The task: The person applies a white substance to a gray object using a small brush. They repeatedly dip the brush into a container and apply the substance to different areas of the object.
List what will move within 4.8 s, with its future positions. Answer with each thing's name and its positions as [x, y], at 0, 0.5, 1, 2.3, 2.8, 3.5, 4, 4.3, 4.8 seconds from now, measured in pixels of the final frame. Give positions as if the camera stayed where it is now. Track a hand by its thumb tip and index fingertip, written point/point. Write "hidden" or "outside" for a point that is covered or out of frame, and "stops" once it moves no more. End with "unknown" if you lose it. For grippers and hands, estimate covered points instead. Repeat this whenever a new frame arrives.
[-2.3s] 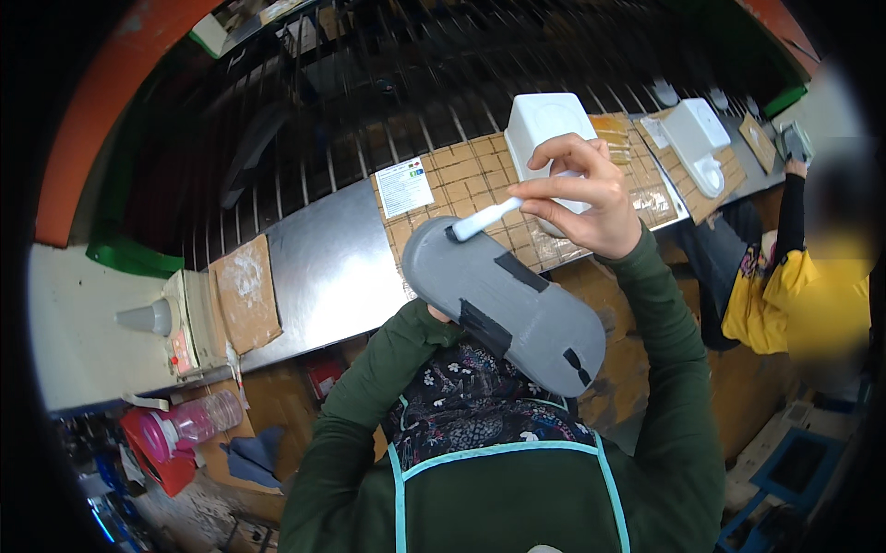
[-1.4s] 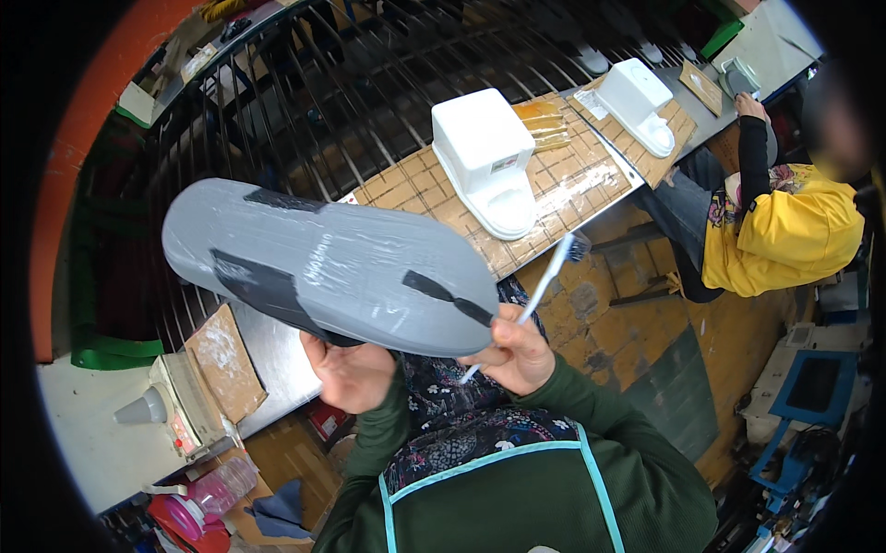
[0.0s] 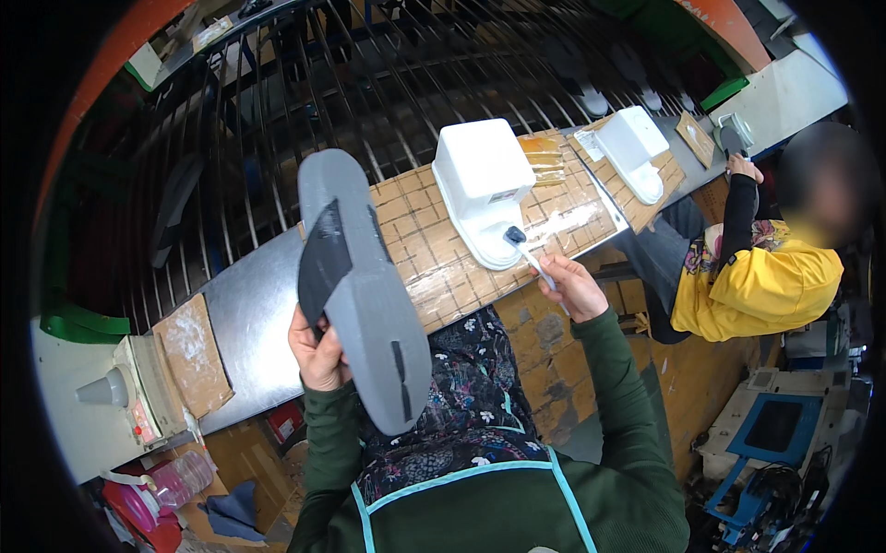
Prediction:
gray sandal with black strap: [360, 290] [394, 268] [400, 286] [406, 292] [401, 288] [398, 283] [398, 281] [396, 272] [390, 263]
small white brush with dark bristles: [534, 263] [462, 300] [455, 262] [468, 268] [468, 276] [468, 280] [467, 288] [468, 290] [464, 298]
left hand: [336, 322]/[325, 299] [396, 311]/[373, 289] [405, 333]/[383, 315] [404, 333]/[383, 322] [399, 330]/[376, 312] [393, 324]/[371, 304] [388, 317]/[368, 294] [387, 310]/[367, 286] [379, 297]/[362, 272]
right hand: [541, 261]/[532, 269] [469, 310]/[468, 290] [464, 274]/[465, 253] [481, 276]/[477, 256] [481, 284]/[477, 264] [482, 287]/[476, 268] [480, 293]/[474, 275] [479, 296]/[474, 277] [474, 304]/[470, 284]

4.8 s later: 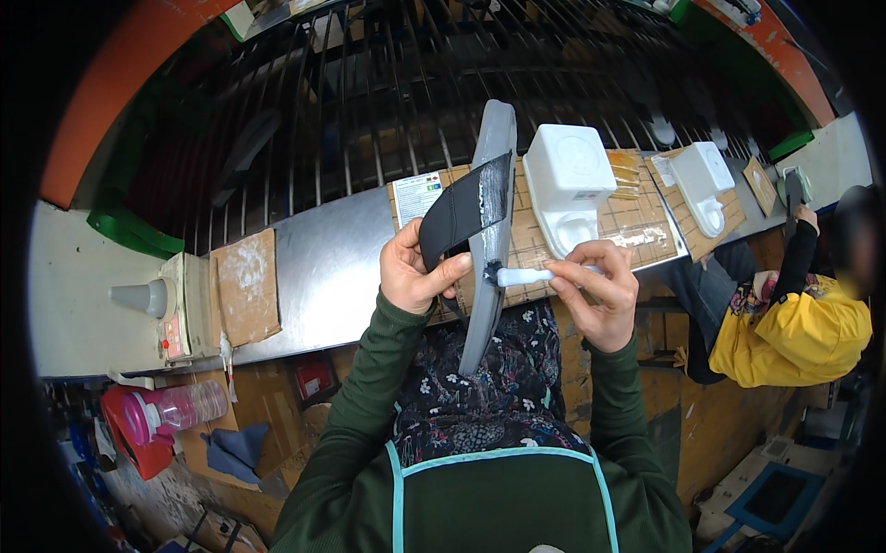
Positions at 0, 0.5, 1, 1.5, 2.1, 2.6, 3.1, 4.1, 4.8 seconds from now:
gray sandal with black strap: [482, 228] [472, 226] [463, 239] [427, 222] [427, 226] [429, 222] [425, 211] [459, 184] [480, 169]
small white brush with dark bristles: [541, 275] [529, 292] [518, 282] [522, 302] [523, 283] [521, 262] [526, 275] [540, 226] [542, 176]
left hand: [465, 257]/[453, 232] [454, 247]/[442, 224] [444, 268]/[423, 221] [435, 244]/[399, 231] [448, 260]/[407, 247] [448, 264]/[408, 244] [441, 244]/[402, 229] [445, 168]/[432, 169] [458, 136]/[469, 162]
right hand: [549, 283]/[551, 262] [540, 299]/[539, 281] [523, 288]/[520, 269] [531, 313]/[524, 298] [532, 290]/[530, 276] [530, 271]/[531, 255] [533, 284]/[534, 269] [546, 240]/[550, 219] [557, 191]/[556, 168]

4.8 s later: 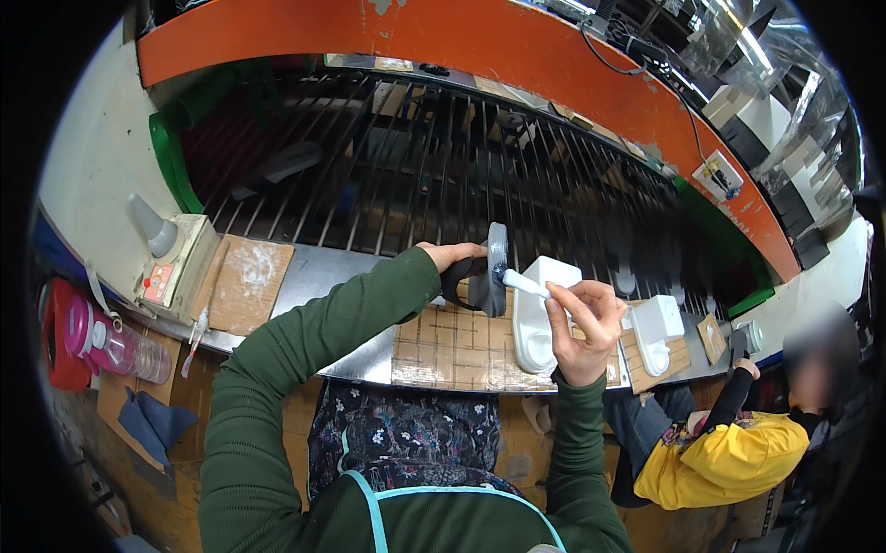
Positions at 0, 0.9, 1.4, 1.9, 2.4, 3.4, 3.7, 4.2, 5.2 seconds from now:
gray sandal with black strap: [490, 274] [442, 275] [430, 283] [432, 298] [449, 331] [466, 348] stops
small white brush with dark bristles: [540, 290] [530, 286] [486, 330] [483, 322] [523, 316] [532, 348] [519, 358] [515, 369] [516, 374]
left hand: [485, 243]/[482, 265] [403, 258]/[434, 248] [406, 313]/[423, 291] [413, 301]/[423, 275] [415, 351]/[441, 305] [442, 383]/[438, 345] [441, 377]/[435, 339] [439, 383]/[433, 343] [442, 386]/[437, 346]
right hand: [546, 304]/[552, 287] [535, 301]/[535, 289] [488, 342]/[500, 325] [477, 341]/[491, 323] [518, 326]/[536, 312] [534, 361]/[546, 348] [520, 368]/[530, 356] [516, 377]/[526, 365] [519, 381]/[528, 367]

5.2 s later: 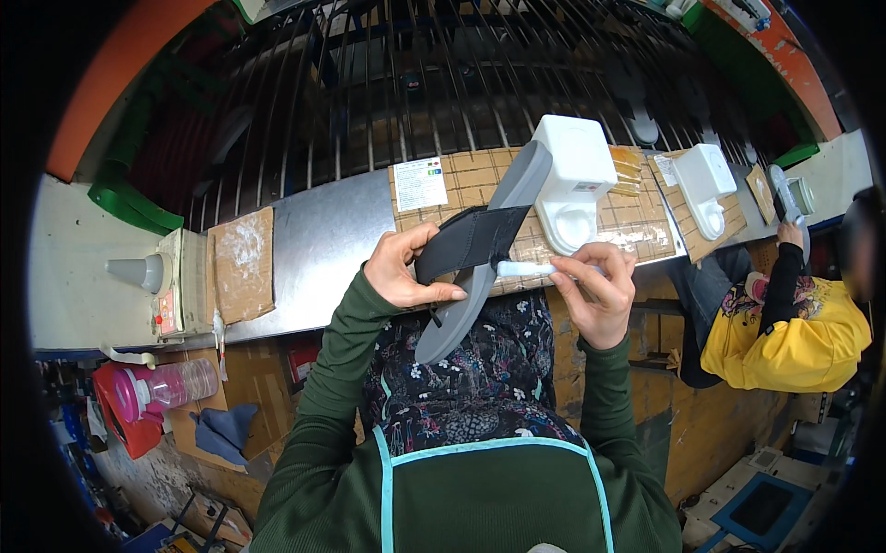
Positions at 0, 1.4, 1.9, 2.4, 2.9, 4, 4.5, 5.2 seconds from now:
gray sandal with black strap: [480, 249] [497, 251] [495, 254] [496, 253] [402, 152] [353, 106] [335, 111] [335, 111]
small white brush with dark bristles: [545, 270] [567, 245] [559, 259] [548, 277] [682, 236] [669, 242] [670, 240] [657, 237]
left hand: [461, 304]/[445, 257] [466, 307]/[445, 263] [466, 311]/[447, 266] [462, 306]/[448, 262] [339, 155]/[389, 147] [361, 127]/[360, 128] [360, 127]/[358, 130] [597, 124]/[597, 100]
right hand: [552, 277]/[558, 258] [574, 256]/[582, 240] [567, 266]/[573, 250] [557, 285]/[563, 270] [694, 240]/[693, 223] [679, 243]/[678, 233] [677, 244]/[675, 230] [664, 241]/[661, 232]

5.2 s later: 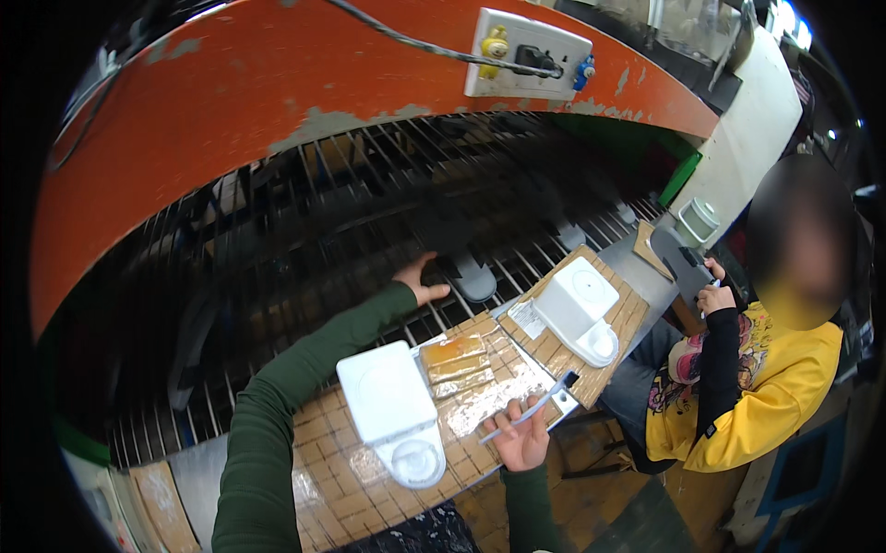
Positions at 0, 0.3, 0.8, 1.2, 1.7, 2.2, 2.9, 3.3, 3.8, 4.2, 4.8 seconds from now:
small white brush with dark bristles: [530, 409] [514, 415] [508, 400] [506, 392] [526, 454] [511, 460] [483, 469] [473, 458] [476, 451] [465, 460] [336, 522]
gray sandal with black strap: hidden hidden [414, 222] [209, 442] [267, 503] [270, 470] [254, 532] [270, 526] [270, 522] [298, 517] [329, 522]
left hand: [441, 290]/[436, 258] [461, 294]/[505, 292] [418, 231]/[412, 208] [234, 514]/[201, 501] outside/[288, 533] [311, 497]/[279, 466] [215, 552]/[233, 524] outside/[246, 522] outside/[246, 518] [253, 544]/[285, 510] outside/[325, 501]
right hand: [542, 407]/[532, 404] [525, 411]/[513, 412] [518, 398]/[504, 397] [517, 387]/[503, 381] [549, 444]/[540, 420] [554, 422]/[541, 405] [465, 466]/[470, 463] [458, 455]/[460, 452] [462, 449]/[470, 446] [465, 459]/[463, 463] [341, 527]/[335, 514]

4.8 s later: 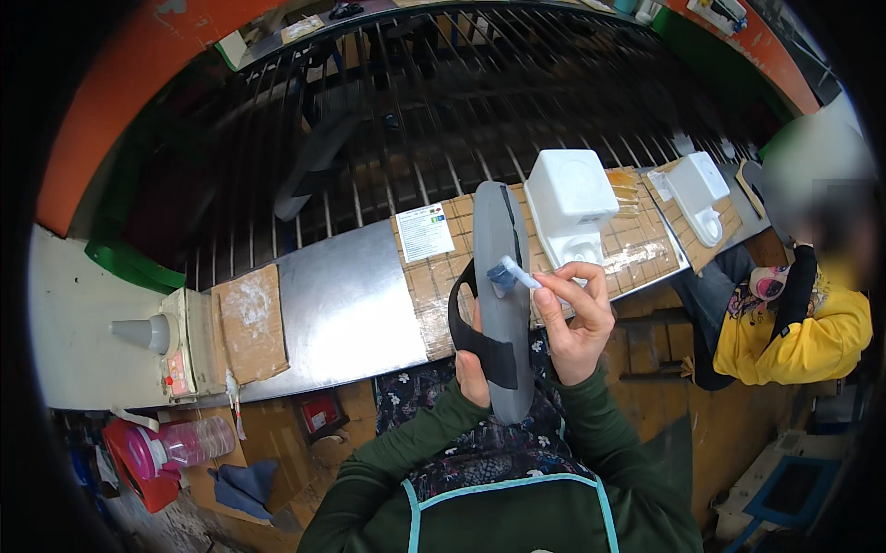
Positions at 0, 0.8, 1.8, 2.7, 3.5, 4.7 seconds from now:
small white brush with dark bristles: [533, 283] [572, 225] [576, 254] [563, 260] [547, 272] [528, 275]
left hand: [458, 350]/[488, 290] [466, 379]/[491, 328] [468, 365]/[496, 305] [456, 336]/[476, 288] [449, 310]/[477, 272] [413, 301]/[468, 267]
right hand: [535, 291]/[538, 272] [575, 237]/[577, 219] [577, 263]/[578, 245] [564, 271]/[568, 250] [549, 281]/[551, 261] [531, 285]/[534, 266]

